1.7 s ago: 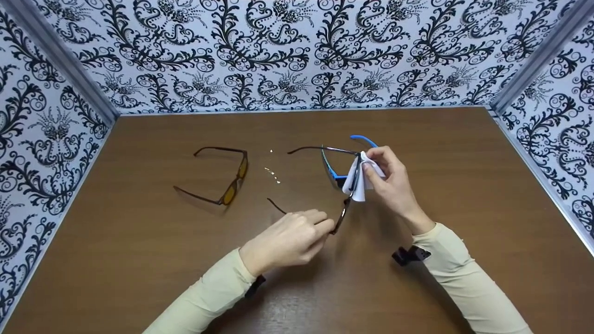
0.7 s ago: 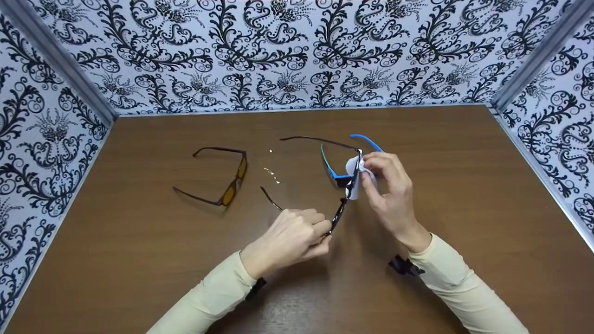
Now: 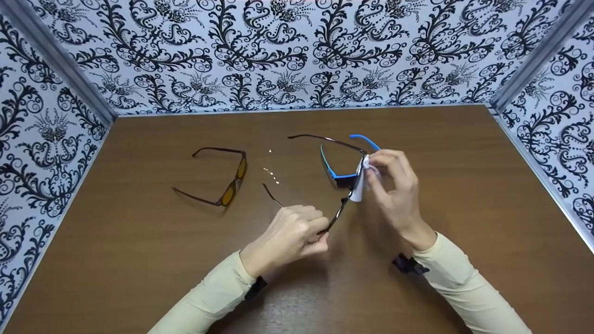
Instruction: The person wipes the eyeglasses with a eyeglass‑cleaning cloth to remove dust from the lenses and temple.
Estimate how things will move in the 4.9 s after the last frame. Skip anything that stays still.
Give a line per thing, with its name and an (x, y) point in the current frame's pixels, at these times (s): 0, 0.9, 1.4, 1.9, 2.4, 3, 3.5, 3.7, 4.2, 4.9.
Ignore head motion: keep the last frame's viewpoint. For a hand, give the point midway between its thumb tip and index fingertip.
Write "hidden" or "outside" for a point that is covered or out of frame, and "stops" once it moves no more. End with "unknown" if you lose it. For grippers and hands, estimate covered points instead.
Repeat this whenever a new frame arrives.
black sunglasses with dark lenses: (347, 198) (342, 191) (344, 193) (344, 190) (344, 191) (343, 193) (343, 199) (340, 200) (336, 193) (329, 172)
white cleaning cloth: (361, 179) (348, 196) (349, 193) (354, 188) (358, 187) (357, 187) (362, 183) (350, 200) (358, 193) (329, 209)
left hand: (319, 236) (315, 232) (315, 237) (318, 238) (317, 237) (319, 235) (318, 234) (315, 231) (308, 223) (297, 201)
right hand: (370, 170) (354, 185) (356, 185) (359, 180) (360, 177) (356, 176) (359, 171) (348, 190) (357, 181) (344, 205)

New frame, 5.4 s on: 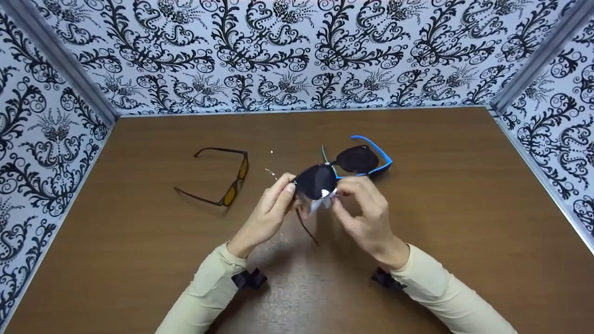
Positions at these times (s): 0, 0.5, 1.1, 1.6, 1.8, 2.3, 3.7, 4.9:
black sunglasses with dark lenses: (332, 166) (333, 161) (332, 172) (326, 171) (328, 180) (331, 188) (332, 183) (335, 190)
white cleaning cloth: (321, 199) (325, 185) (320, 198) (313, 198) (312, 197) (322, 209) (325, 216) (324, 208)
left hand: (302, 192) (308, 195) (306, 207) (311, 206) (308, 213) (309, 218) (315, 218) (314, 220)
right hand: (337, 196) (336, 184) (323, 184) (309, 198) (316, 198) (321, 198) stops

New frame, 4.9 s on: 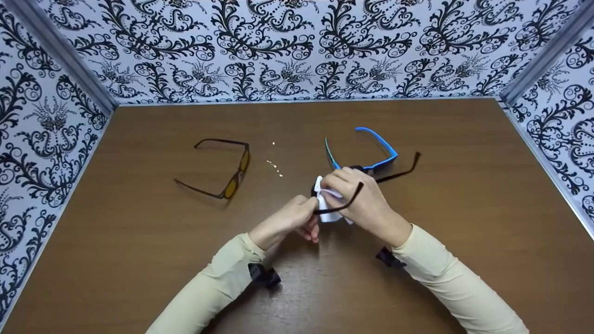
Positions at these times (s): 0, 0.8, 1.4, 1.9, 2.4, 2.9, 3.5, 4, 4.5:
white cleaning cloth: (328, 202) (327, 213) (329, 212) (343, 182) (347, 192) (346, 185) (350, 180) (358, 183) (359, 192)
right hand: (325, 194) (323, 200) (328, 202) (351, 172) (350, 177) (348, 177) (354, 173) (362, 172) (362, 180)

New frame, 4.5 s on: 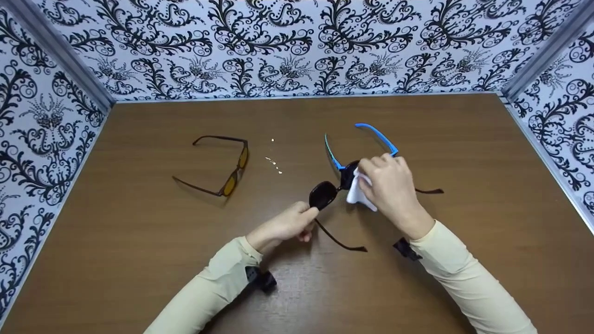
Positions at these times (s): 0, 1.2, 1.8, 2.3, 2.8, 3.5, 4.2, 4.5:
black sunglasses with dark lenses: (339, 187) (339, 189) (338, 190) (340, 191) (340, 190) (340, 187) (324, 167) (313, 164)
white cleaning cloth: (359, 189) (355, 186) (351, 193) (353, 193) (353, 189) (353, 189) (362, 171) (399, 157)
left hand: (316, 221) (315, 224) (313, 224) (315, 224) (315, 223) (317, 221) (309, 204) (298, 199)
right hand: (362, 177) (357, 176) (353, 185) (354, 184) (355, 182) (356, 182) (375, 164) (416, 146)

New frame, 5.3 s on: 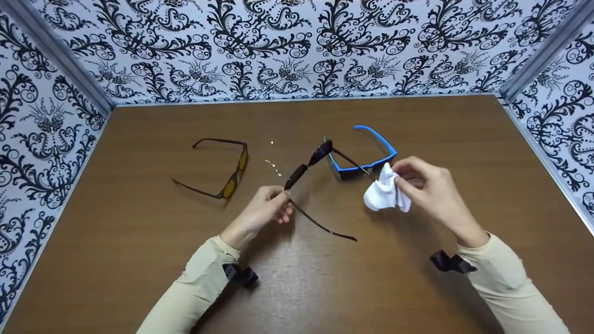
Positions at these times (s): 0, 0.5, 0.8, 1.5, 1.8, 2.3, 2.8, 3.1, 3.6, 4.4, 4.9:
black sunglasses with dark lenses: (309, 165) (306, 167) (303, 164) (324, 175) (329, 179) (320, 167) (311, 157) (316, 164) (326, 173) (294, 148) (301, 153)
white cleaning cloth: (386, 190) (393, 180) (403, 184) (368, 188) (368, 185) (370, 194) (372, 214) (369, 206) (363, 188) (366, 224) (358, 210)
left hand: (293, 203) (290, 204) (288, 202) (304, 211) (308, 215) (296, 199) (286, 189) (289, 194) (296, 198) (275, 177) (279, 185)
right hand: (396, 177) (406, 166) (415, 169) (377, 172) (375, 171) (374, 184) (375, 205) (372, 194) (369, 177) (371, 214) (365, 199)

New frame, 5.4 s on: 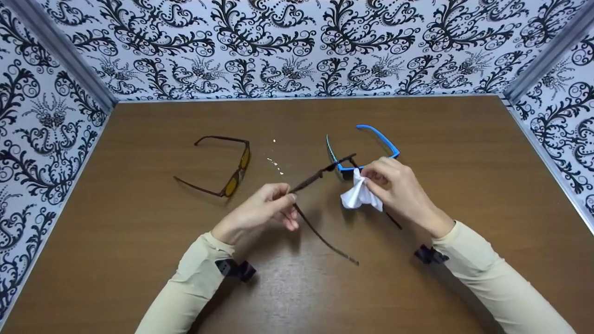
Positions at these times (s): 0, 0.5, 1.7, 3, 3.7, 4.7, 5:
black sunglasses with dark lenses: (324, 170) (326, 183) (326, 187) (318, 181) (328, 188) (333, 187) (335, 186)
white cleaning cloth: (360, 193) (359, 196) (368, 227) (374, 264) (351, 246) (324, 222) (336, 247)
left hand: (297, 206) (299, 215) (294, 213) (290, 203) (301, 208) (316, 216) (311, 214)
right hand: (366, 181) (363, 185) (369, 214) (374, 251) (352, 234) (327, 217) (340, 241)

